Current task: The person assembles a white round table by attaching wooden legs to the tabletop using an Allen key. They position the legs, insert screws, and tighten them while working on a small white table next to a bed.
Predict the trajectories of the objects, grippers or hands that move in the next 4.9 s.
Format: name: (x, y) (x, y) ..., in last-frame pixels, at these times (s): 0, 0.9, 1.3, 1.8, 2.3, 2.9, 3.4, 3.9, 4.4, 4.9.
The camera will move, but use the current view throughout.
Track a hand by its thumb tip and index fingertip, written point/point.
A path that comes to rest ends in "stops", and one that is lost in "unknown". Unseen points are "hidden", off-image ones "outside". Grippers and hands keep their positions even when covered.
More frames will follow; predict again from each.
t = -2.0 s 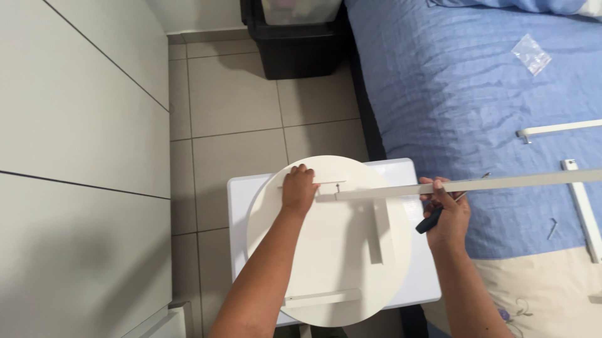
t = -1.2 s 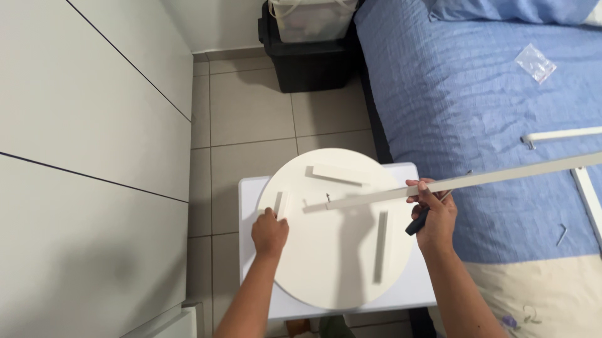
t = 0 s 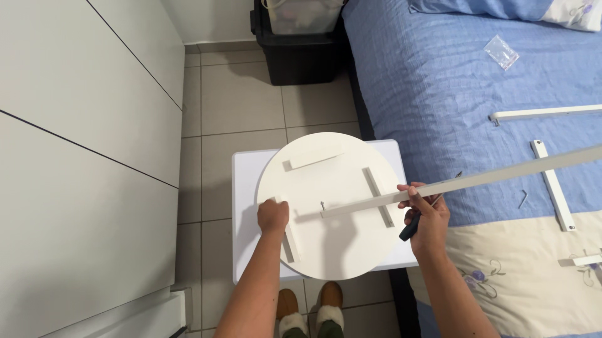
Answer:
round white tabletop: (331, 206) (319, 210) stops
long white table leg with end screw: (451, 185) (454, 177) (452, 175) (391, 130) (251, 143) (234, 163) (230, 178) (222, 217) (229, 234) (229, 239)
dark-handled screwdriver: (415, 223) (412, 220) (411, 219) (396, 199) (389, 233) (386, 228) (384, 227) (384, 217) (388, 218) (389, 220)
left hand: (282, 205)/(279, 210) (302, 251)/(315, 264) (327, 232)/(315, 217) (347, 212)/(345, 208) (356, 206)/(353, 197) (355, 202)/(354, 197) (347, 209)/(340, 203) (342, 205)/(339, 199) (350, 208)/(346, 193) (352, 205)/(347, 195)
right hand: (411, 188)/(415, 186) (408, 183)/(410, 181) (406, 182)/(410, 180) (368, 173)/(370, 167) (375, 204)/(369, 217) (366, 198)/(365, 212) (361, 204)/(358, 209) (359, 209)/(358, 203) (364, 206)/(366, 208) (369, 205)/(367, 207)

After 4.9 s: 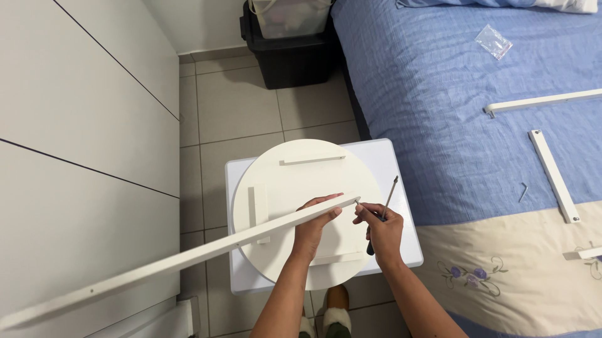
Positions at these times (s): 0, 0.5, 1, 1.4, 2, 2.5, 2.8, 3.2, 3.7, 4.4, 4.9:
long white table leg with end screw: (218, 247) (217, 235) (219, 197) (239, 132) (433, 150) (441, 166) (444, 172) (443, 167) (442, 164) (440, 155) (440, 152)
dark-handled screwdriver: (380, 221) (379, 221) (376, 210) (377, 199) (380, 214) (407, 213) (409, 218) (397, 217) (403, 213) (399, 209) (396, 204)
left hand: (341, 208)/(336, 198) (337, 208)/(335, 198) (339, 207)/(337, 203) (333, 201)/(325, 198) (306, 218)/(303, 207) (297, 211)/(302, 207) (301, 213)/(307, 211) (310, 211)/(312, 203) (310, 210)/(312, 204) (315, 208)/(314, 206) (311, 206)/(312, 209)
right hand: (358, 207)/(358, 208) (357, 208)/(358, 212) (356, 196)/(360, 207) (349, 185)/(350, 185) (374, 172)/(368, 178) (415, 174)/(404, 172) (412, 179)/(411, 175) (392, 181)/(395, 181) (392, 177)/(393, 181) (394, 168)/(392, 177) (389, 166)/(390, 176)

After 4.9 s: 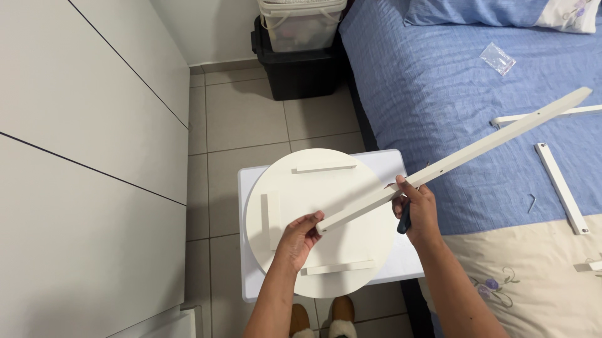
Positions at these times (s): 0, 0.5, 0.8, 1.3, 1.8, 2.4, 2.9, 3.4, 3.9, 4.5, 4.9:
long white table leg with end screw: (450, 163) (452, 167) (452, 166) (451, 167) (449, 169) (453, 170) (450, 166) (450, 172) stops
dark-handled screwdriver: (406, 214) (415, 214) (417, 214) (419, 214) (417, 219) (419, 217) (412, 215) (411, 217) (414, 222) stops
left hand: (321, 214)/(321, 217) (321, 215)/(328, 211) (328, 223)/(332, 215) (329, 217)/(327, 228) (335, 226)/(314, 243) (332, 222)/(329, 231) (332, 211)/(326, 228) (321, 217)/(322, 225) (334, 224)/(327, 236) (327, 222)/(325, 234) (333, 221)/(315, 241)
right hand: (400, 176)/(400, 187) (412, 179)/(412, 186) (413, 178)/(414, 185) (415, 180)/(415, 185) (411, 185)/(412, 192) (415, 184)/(415, 189) (409, 182)/(409, 185) (408, 184)/(410, 189) (409, 188)/(410, 193) stops

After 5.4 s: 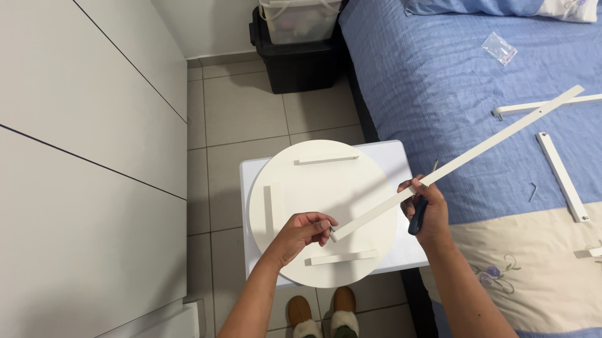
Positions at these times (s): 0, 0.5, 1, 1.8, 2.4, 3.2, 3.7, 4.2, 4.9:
long white table leg with end screw: (453, 164) (456, 166) (458, 167) (415, 162) (439, 157) (436, 148) (428, 150) stops
dark-handled screwdriver: (419, 212) (416, 212) (415, 211) (373, 203) (408, 190) (417, 191) (426, 248) outside outside
left hand: (328, 222)/(335, 226) (328, 217)/(332, 214) (326, 212)/(329, 210) (334, 193)/(337, 182) (361, 174)/(369, 166) (366, 163)/(374, 149) (381, 235)/(381, 215) (452, 283)/(463, 261) (593, 316)/outside
right hand: (416, 180)/(416, 185) (413, 178)/(415, 185) (412, 178)/(414, 184) (368, 173)/(366, 172) (402, 163)/(403, 166) (411, 168)/(409, 168) (432, 224)/(420, 220) (516, 316)/(499, 305) outside

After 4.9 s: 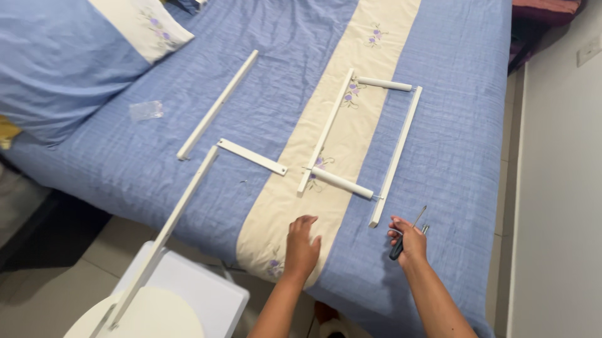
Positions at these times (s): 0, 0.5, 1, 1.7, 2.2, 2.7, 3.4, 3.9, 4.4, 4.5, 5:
dark-handled screwdriver: (402, 242) (388, 207) (400, 211) (355, 173) (377, 170) (385, 168) (369, 173) (372, 173) (374, 172) (373, 173) (365, 171)
short white round rod: (342, 183) (338, 170) (340, 178) (339, 172) (352, 165) (357, 159) (341, 168) stops
white table leg with three holes: (326, 130) (326, 130) (326, 130) (326, 130) (337, 106) (336, 106) (326, 105) (326, 101) (323, 101) (324, 101) (323, 106)
left hand: (319, 238)/(316, 217) (350, 179)/(356, 176) (352, 189)/(359, 180) (316, 153)/(318, 146) (320, 153)/(320, 153) (317, 171)/(317, 165) (303, 162)/(303, 164) (311, 155)/(307, 149) (316, 156)/(311, 150) (315, 156)/(311, 150) (307, 156)/(306, 154)
right hand: (396, 221)/(393, 219) (373, 202)/(372, 200) (391, 201)/(388, 201) (346, 183)/(350, 175) (363, 182)/(365, 175) (368, 179)/(372, 173) (354, 185)/(356, 178) stops

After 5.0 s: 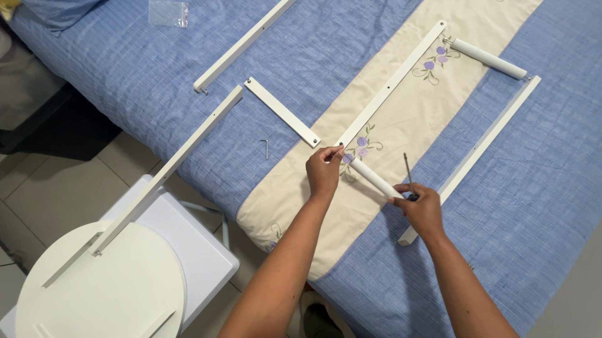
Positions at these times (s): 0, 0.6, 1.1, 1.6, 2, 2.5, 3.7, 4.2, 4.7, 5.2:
dark-handled screwdriver: (412, 191) (399, 193) (357, 219) (422, 208) (433, 228) (434, 241) (436, 238) (435, 238) (433, 242) (417, 223)
short white round rod: (377, 180) (372, 187) (375, 192) (375, 192) (375, 192) (369, 189) (371, 190) (370, 191) stops
white table leg with three holes: (387, 90) (388, 93) (378, 100) stops
left hand: (343, 150)/(342, 146) (336, 164)/(340, 157) (304, 191)/(303, 177) (329, 219)/(333, 207) (394, 225)/(405, 211) (393, 213)/(404, 210) (395, 211)/(406, 211) (395, 212)/(405, 213) (393, 214)/(403, 210) (336, 200)/(338, 174)
right hand: (390, 202)/(395, 191) (381, 201)/(388, 191) (339, 219)/(339, 217) (405, 203)/(406, 201) (418, 230)/(425, 225) (415, 229)/(417, 238) (415, 224)/(415, 225) (413, 223)/(416, 227) (420, 222)/(420, 229) (403, 211)/(400, 219)

